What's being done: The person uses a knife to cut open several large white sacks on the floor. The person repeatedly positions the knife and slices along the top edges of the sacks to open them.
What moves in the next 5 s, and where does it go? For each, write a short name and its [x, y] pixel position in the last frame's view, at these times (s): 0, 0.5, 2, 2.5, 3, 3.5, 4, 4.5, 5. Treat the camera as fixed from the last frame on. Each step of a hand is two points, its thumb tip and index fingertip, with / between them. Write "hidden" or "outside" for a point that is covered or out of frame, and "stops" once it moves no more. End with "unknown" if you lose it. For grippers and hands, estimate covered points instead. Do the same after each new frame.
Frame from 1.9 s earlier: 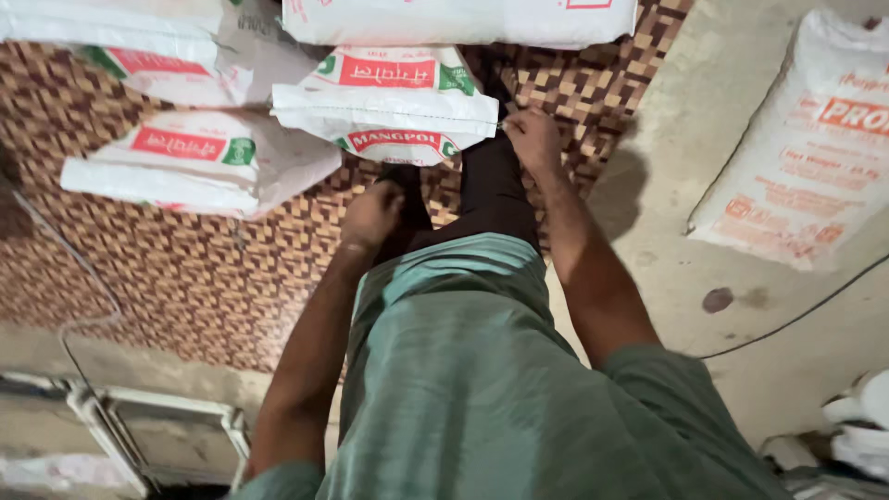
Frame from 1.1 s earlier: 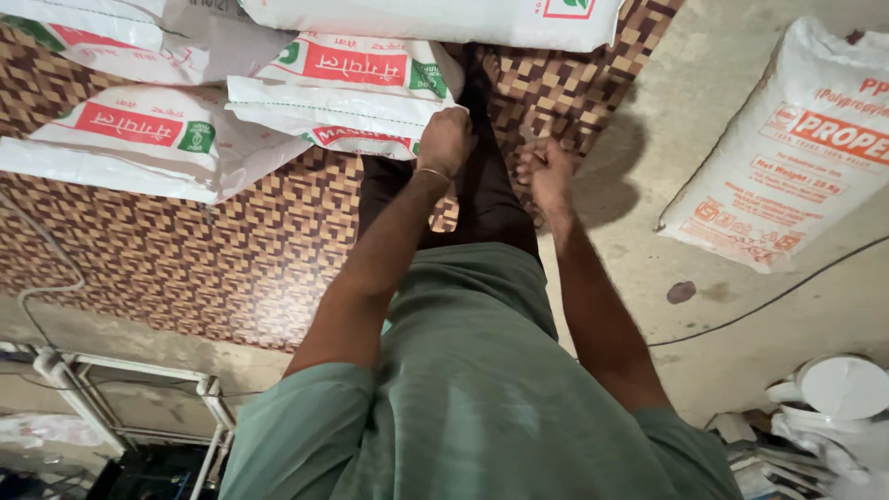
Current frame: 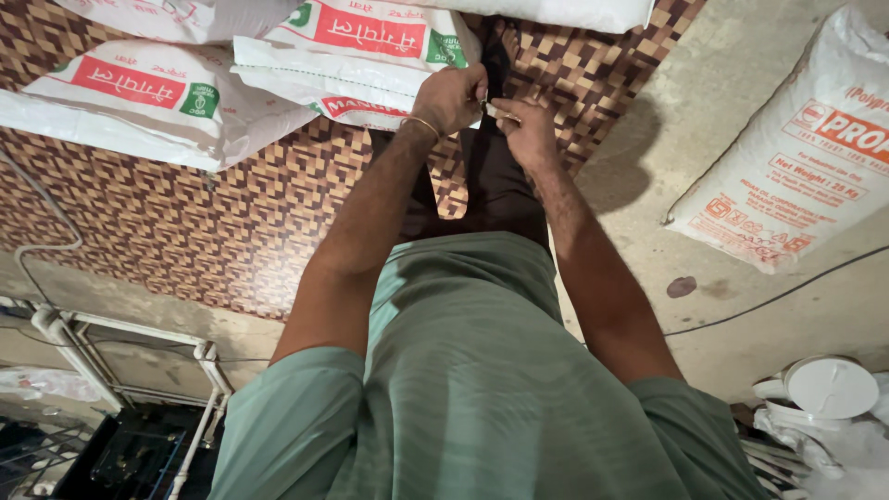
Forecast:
small knife blade: [492, 108] [493, 110] [535, 76] [543, 129] [470, 295] [480, 257] hidden hidden hidden
white Mangpol sack: [361, 67] [354, 69] [336, 119] [336, 119] [415, 28] [383, 8] outside stops
left hand: [477, 105]/[477, 92] [474, 98]/[478, 92] [75, 292]/[58, 284] [248, 124]/[238, 96] [297, 11]/[298, 6] [205, 13]/[209, 10] [166, 267]/[155, 234] [139, 370]/[138, 367] [130, 343]/[129, 343]
right hand: [497, 124]/[493, 100] [499, 115]/[498, 107] [537, 85]/[540, 82] [544, 138]/[539, 152] [468, 285]/[471, 288] [480, 260]/[480, 261] [446, 271]/[444, 274] [434, 226]/[426, 231] [392, 240]/[395, 241]

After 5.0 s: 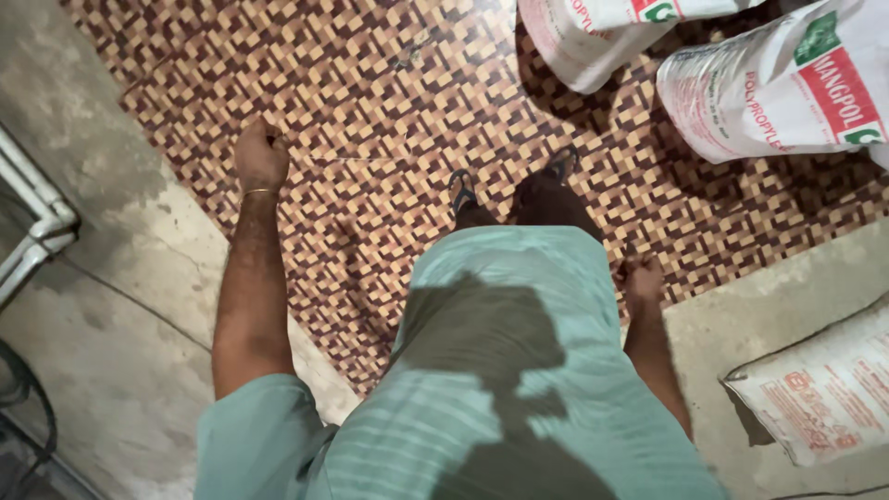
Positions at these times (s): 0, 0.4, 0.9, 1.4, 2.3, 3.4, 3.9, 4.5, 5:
small knife blade: hidden hidden [629, 177] [665, 165] outside outside outside [776, 11] [721, 31]
left hand: [279, 138]/[275, 137] [292, 126]/[281, 122] [350, 85]/[344, 94] outside outside outside unknown
right hand: [629, 254]/[632, 256] [600, 279]/[603, 278] [627, 190]/[624, 190] [650, 157]/[648, 163] outside outside unknown

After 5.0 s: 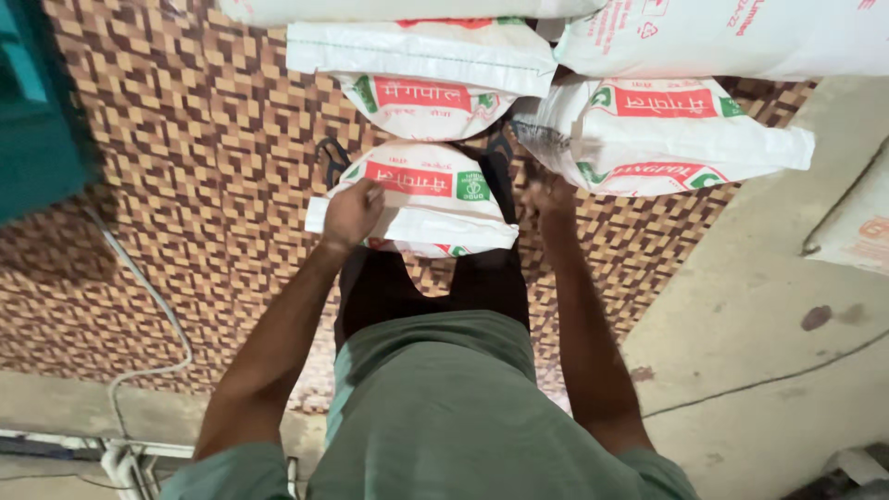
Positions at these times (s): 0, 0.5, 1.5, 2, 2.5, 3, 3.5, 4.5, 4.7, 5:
small knife blade: [536, 169] [559, 158] hidden hidden [572, 79] [546, 135] [425, 102] [277, 33] [300, 4] outside
white Mangpol sack: [424, 72] [411, 60] hidden hidden [405, 72] [413, 57] [413, 57] [413, 57] [413, 57] [410, 45]
left hand: [385, 191]/[380, 182] [537, 53]/[532, 51] unknown
right hand: [534, 186]/[542, 168] [557, 170]/[558, 166] unknown

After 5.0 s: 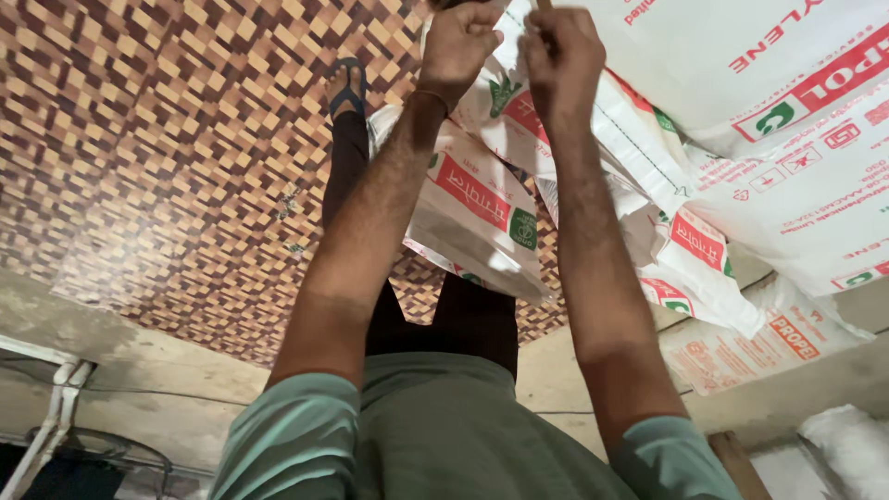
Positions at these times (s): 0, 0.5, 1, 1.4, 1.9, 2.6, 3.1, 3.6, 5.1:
small knife blade: [543, 7] [605, 71] [654, 123] [657, 221] [664, 207] [674, 186] hidden hidden [682, 201]
white Mangpol sack: [569, 118] [568, 122] [567, 117] [567, 136] [583, 136] [588, 134] [608, 144] [589, 138] [583, 138]
left hand: [502, 33]/[503, 20] [506, 37]/[516, 21] [485, 39]/[489, 21] [522, 99]/[533, 87] [679, 206]/[690, 198] [684, 185]/[679, 188] [690, 176]/[682, 178] [688, 178]/[664, 176] [650, 186]/[660, 176]
right hand: [533, 36]/[537, 23] [532, 29]/[535, 22] [643, 143]/[643, 142] [646, 236]/[640, 230] [661, 203]/[656, 194] [671, 196]/[661, 186] [695, 208]/[698, 205] [704, 203]/[697, 204] [690, 217]/[692, 210]

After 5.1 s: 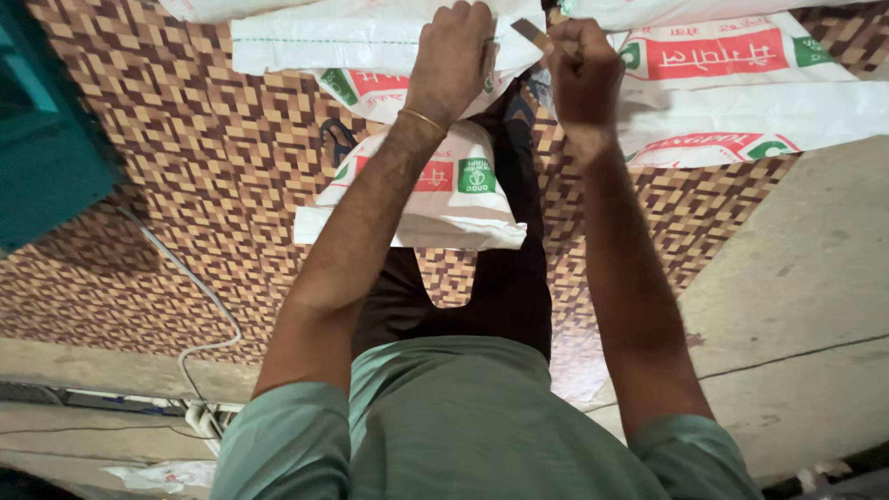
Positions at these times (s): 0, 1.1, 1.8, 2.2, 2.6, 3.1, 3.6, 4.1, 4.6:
small knife blade: [529, 33] [523, 92] hidden hidden hidden hidden hidden [596, 17] [542, 28]
white Mangpol sack: [389, 58] [407, 55] [399, 55] [401, 54] [403, 49] [395, 48] [401, 51] [395, 50] [394, 55]
left hand: [487, 47]/[481, 30] [454, 5]/[446, 3] [466, 65]/[467, 47] [511, 40]/[505, 34] [492, 57]/[492, 51] [509, 45]/[505, 40] [481, 17]/[475, 13] [478, 47]/[481, 48] [480, 58]/[479, 54]
right hand: [559, 41]/[553, 33] [551, 91]/[544, 87] [546, 31]/[542, 42] [548, 23]/[542, 45] [546, 23]/[539, 45] [549, 27]/[550, 61] [549, 35]/[551, 67] [540, 50]/[557, 44] [548, 52]/[553, 52]

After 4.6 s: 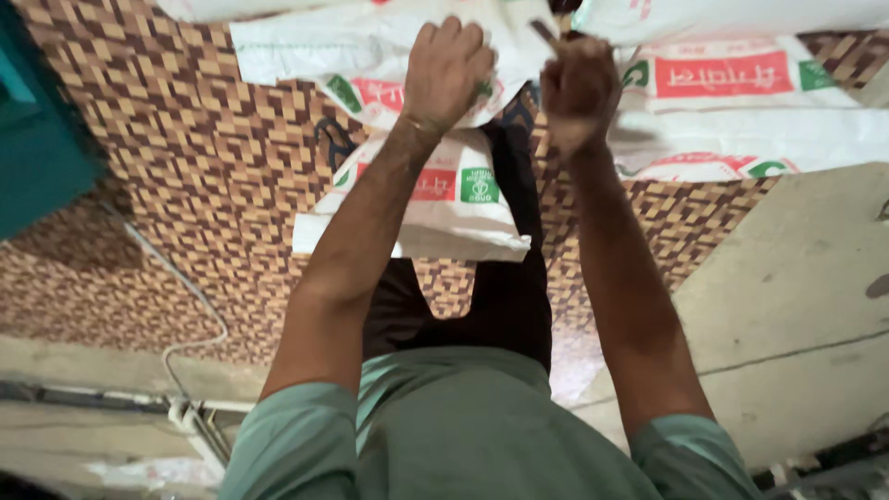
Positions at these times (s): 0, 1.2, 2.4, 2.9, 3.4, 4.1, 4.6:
small knife blade: [546, 35] [562, 6] hidden outside hidden hidden outside
left hand: [483, 64]/[483, 60] [463, 27]/[461, 25] [491, 26]/[484, 26] [505, 35]/[501, 16] [454, 30]/[445, 31] [500, 43]/[492, 31] [500, 34]/[494, 30]
right hand: [551, 59]/[556, 59] [549, 19]/[546, 38] [515, 28]/[519, 27] [540, 32]/[545, 34] [528, 27]/[529, 31] [529, 3]/[534, 7] [576, 25]/[579, 26]

